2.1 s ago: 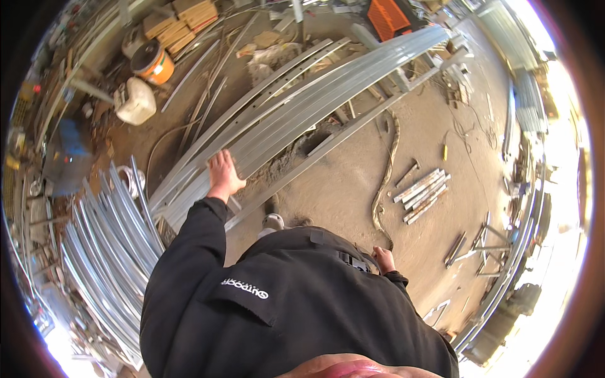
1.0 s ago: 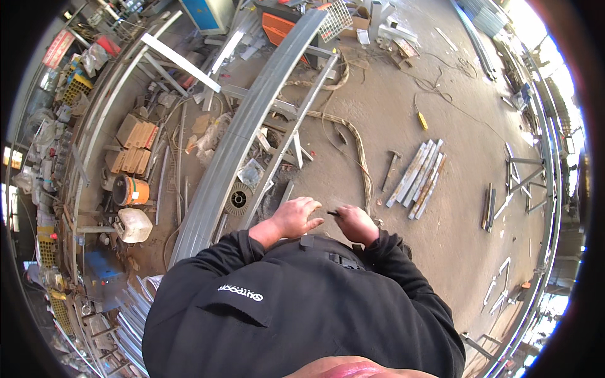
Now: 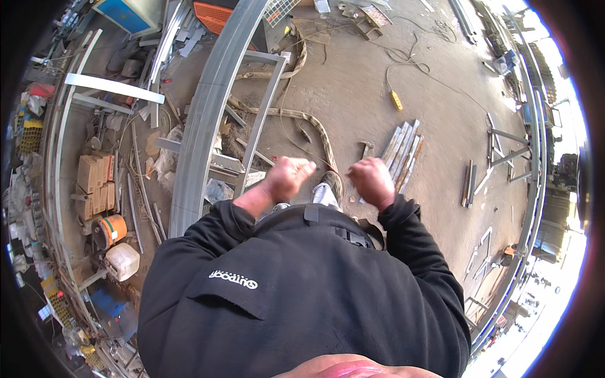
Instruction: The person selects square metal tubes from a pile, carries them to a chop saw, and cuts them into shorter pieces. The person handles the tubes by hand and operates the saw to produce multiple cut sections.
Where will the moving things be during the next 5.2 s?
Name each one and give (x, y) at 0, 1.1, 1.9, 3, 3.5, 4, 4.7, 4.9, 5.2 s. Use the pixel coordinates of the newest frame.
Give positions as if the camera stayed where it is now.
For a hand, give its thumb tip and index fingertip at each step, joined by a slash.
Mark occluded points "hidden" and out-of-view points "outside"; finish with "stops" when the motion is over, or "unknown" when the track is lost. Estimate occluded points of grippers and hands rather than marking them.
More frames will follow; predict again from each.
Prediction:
black and silver marker pen: hidden (376, 118) (334, 60) outside outside hidden hidden hidden hidden
left hand: (313, 166)/(302, 177) (356, 117)/(350, 136) (327, 59)/(316, 63) (301, 106)/(303, 121) (327, 107)/(331, 120) (338, 103)/(341, 116) (354, 116)/(357, 128) (358, 116)/(362, 128) (355, 109)/(359, 120)
right hand: (349, 175)/(354, 176) (391, 115)/(385, 114) (350, 54)/(353, 60) outside outside outside (264, 23)/(227, 19) stops

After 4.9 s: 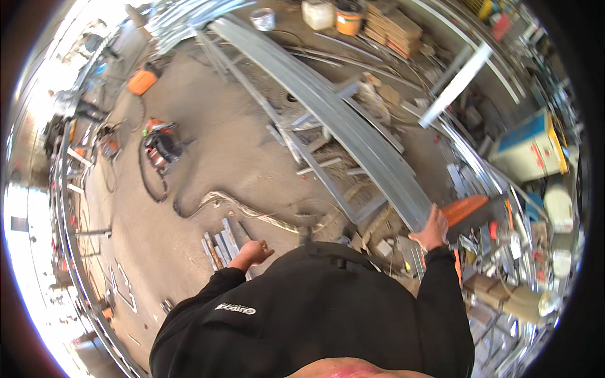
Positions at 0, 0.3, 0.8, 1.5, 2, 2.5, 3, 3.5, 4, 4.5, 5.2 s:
long galvanized square tube: (327, 123) (327, 123) (327, 123) (327, 123) (327, 123) (327, 123) (324, 119) (308, 119) (289, 126) (264, 157) (232, 282)
long galvanized square tube: (332, 117) (332, 117) (332, 117) (332, 117) (332, 117) (332, 117) (330, 114) (314, 113) (296, 120) (269, 148) (231, 276)
left hand: (273, 252)/(263, 249) (280, 253)/(270, 250) (284, 246)/(274, 243) (294, 250)/(284, 249) (321, 229)/(311, 227) (366, 167)/(363, 176) (373, 164)/(370, 165) (359, 160)/(360, 164) (334, 150)/(342, 155) (327, 193)/(336, 194) (279, 281)/(292, 283)
right hand: (414, 235)/(437, 204) (409, 236)/(433, 204) (438, 236)/(457, 217) (413, 242)/(435, 207) (419, 231)/(438, 204) (426, 242)/(444, 218) (417, 251)/(434, 227) (408, 260)/(420, 243) (397, 272)/(413, 259) (404, 281)/(417, 264) (406, 305)/(414, 288)

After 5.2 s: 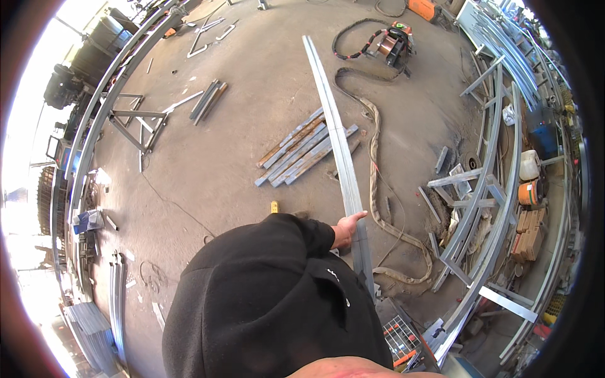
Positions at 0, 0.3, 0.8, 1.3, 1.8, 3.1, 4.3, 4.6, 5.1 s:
long galvanized square tube: (338, 159) (297, 157) (262, 162) (231, 160) (219, 106) (196, 96) (210, 69) (209, 83) (215, 97)
long galvanized square tube: (346, 157) (311, 157) (284, 159) (258, 161) (246, 119) (223, 110) (236, 84) (248, 103) (269, 121)
left hand: (367, 211)/(353, 222) (326, 195)/(318, 207) (293, 188)/(292, 198) (262, 181)/(265, 190) (248, 125)/(252, 139) (207, 152)/(206, 160) (201, 122)/(205, 122) (197, 125)/(200, 124) (198, 133)/(197, 130)
right hand: (388, 338)/(406, 335) (336, 327)/(355, 327) (288, 331)/(307, 327) (232, 314)/(249, 315) (193, 233)/(207, 235) (171, 189)/(183, 191) (200, 124)/(205, 129) (217, 138)/(223, 143) (240, 162)/(247, 162)

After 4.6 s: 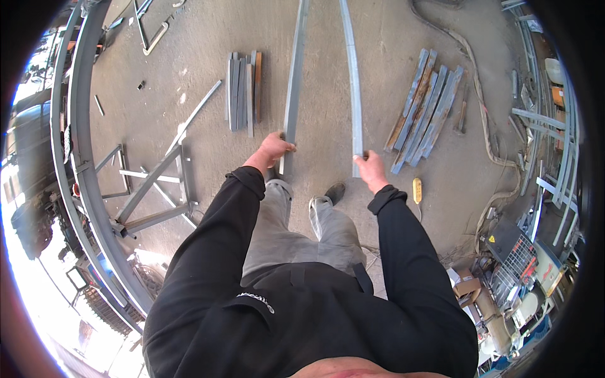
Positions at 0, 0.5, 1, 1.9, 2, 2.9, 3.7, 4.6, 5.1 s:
long galvanized square tube: (296, 71) (277, 84) (275, 64) (288, 59) (288, 60) (290, 71) stops
long galvanized square tube: (354, 76) (366, 87) (372, 68) (345, 67) (345, 67) (341, 70) (365, 72) (350, 129) (350, 129)
short rusty square tube: (250, 97) (250, 97) (250, 97) (250, 97) (250, 97) (250, 97) (250, 97) (275, 99) (303, 160)
left hand: (292, 148)/(291, 141) (270, 147)/(261, 143) (263, 142)/(255, 139) (279, 143)/(268, 141) (280, 143)/(269, 140) (353, 124)/(337, 110) (277, 134)/(263, 135) (271, 120)/(270, 116) (286, 160)/(288, 156)
right hand: (353, 156)/(361, 156) (370, 160)/(380, 156) (381, 155)/(385, 153) (345, 159)/(349, 159) (346, 158)/(350, 159) (330, 168)/(335, 167) (353, 161)/(359, 161) (330, 145)/(336, 138) (322, 166)/(323, 161)

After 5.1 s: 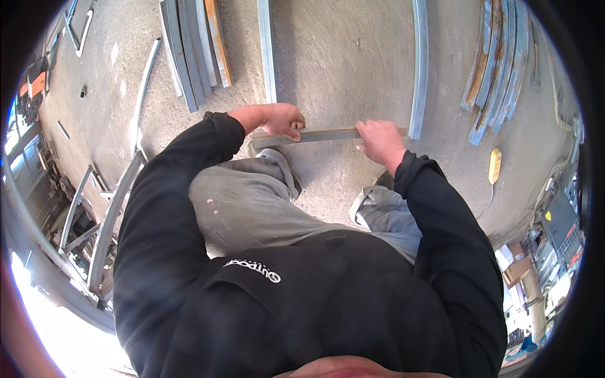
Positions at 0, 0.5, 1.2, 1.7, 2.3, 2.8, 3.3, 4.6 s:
long galvanized square tube: (266, 38) (266, 38) (273, 45) (272, 41) (283, 44) (279, 54) (275, 56) (304, 49)
long galvanized square tube: (421, 55) (421, 55) (421, 55) (421, 55) (421, 71) (421, 70) (421, 65) (421, 74)
short rusty square tube: (328, 135) (350, 132) (342, 125) stops
left hand: (297, 140)/(301, 130) (265, 98)/(257, 96) (266, 115)/(257, 116) (259, 120)/(252, 113) (270, 132)/(258, 130) (269, 127)/(258, 127) (270, 125)/(258, 126) (269, 105)/(254, 114)
right hand: (364, 141)/(365, 131) (376, 136)/(375, 134) (360, 126)/(360, 123) (360, 125)/(359, 122) (415, 120)/(417, 125) (407, 125)/(418, 131) (409, 125)/(420, 131) (412, 123)/(420, 132)

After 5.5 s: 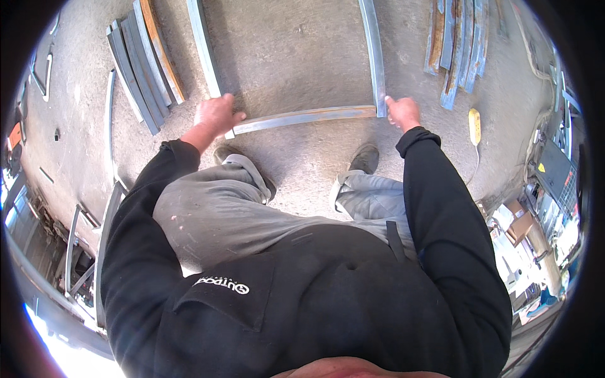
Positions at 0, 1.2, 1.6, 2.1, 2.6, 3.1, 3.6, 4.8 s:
long galvanized square tube: (374, 49) outside stops
short rusty square tube: (305, 115) (296, 39) (346, 64) (345, 79) (339, 84) (340, 81) (352, 80) (373, 36)
left hand: (242, 118)/(227, 109) (250, 62)/(250, 39) (334, 97)/(356, 82) (328, 116)/(350, 108) (322, 120)/(340, 112) (320, 115)/(334, 109) (339, 113)/(345, 97) (194, 77)/(174, 76)
right hand: (384, 99)/(390, 114) (362, 17)/(403, 24) (523, 76)/(480, 38) (465, 40)/(441, 52) (445, 31)/(427, 52) (442, 26)/(427, 46) (451, 38)/(440, 50) (359, 86)/(363, 84)

